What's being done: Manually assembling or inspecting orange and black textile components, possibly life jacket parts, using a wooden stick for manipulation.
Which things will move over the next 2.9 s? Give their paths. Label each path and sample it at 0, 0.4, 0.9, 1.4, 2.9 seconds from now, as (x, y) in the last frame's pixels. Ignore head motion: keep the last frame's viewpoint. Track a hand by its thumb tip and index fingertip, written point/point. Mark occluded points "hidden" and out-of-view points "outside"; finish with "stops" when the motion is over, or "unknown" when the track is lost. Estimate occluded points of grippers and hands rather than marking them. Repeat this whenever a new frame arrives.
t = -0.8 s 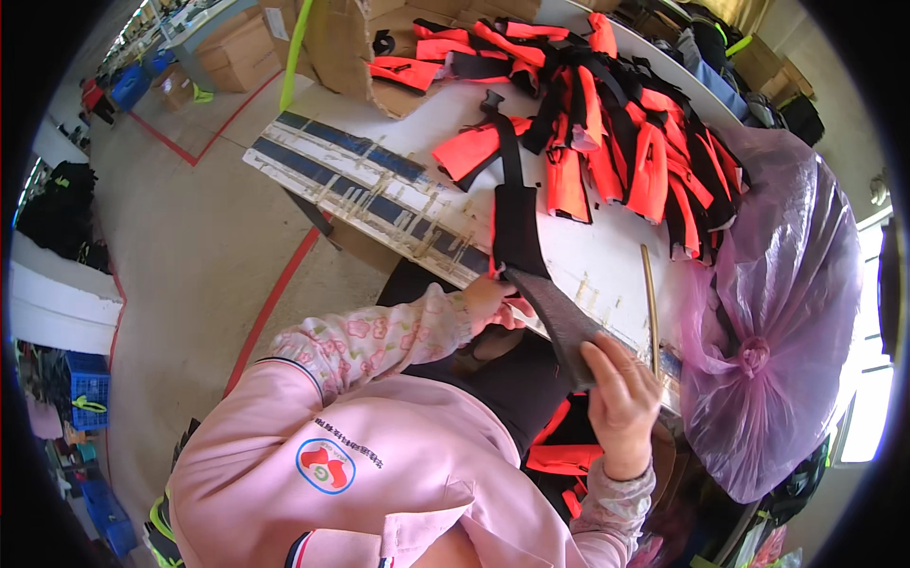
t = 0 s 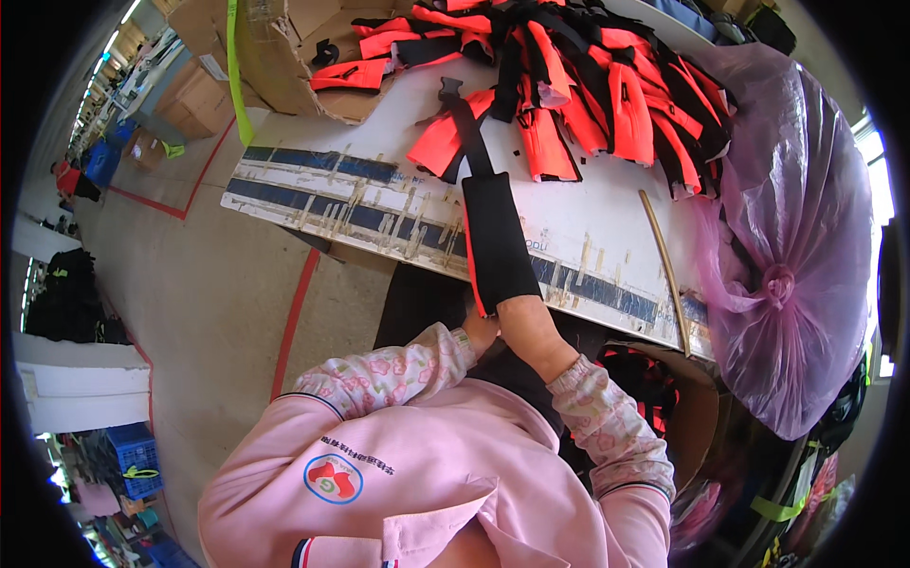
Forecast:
orange and black padded piece with buckle strap: (495, 239) (486, 236) (490, 234) (478, 236) (742, 403)
left hand: (513, 308)/(512, 286) (505, 309)/(504, 285) (503, 297)/(503, 280) (493, 290)/(501, 294) (467, 249)/(474, 263)
right hand: (499, 316)/(499, 311) (478, 278)/(476, 266) (486, 310)/(491, 306) (488, 310)/(473, 292) (783, 454)/(791, 435)

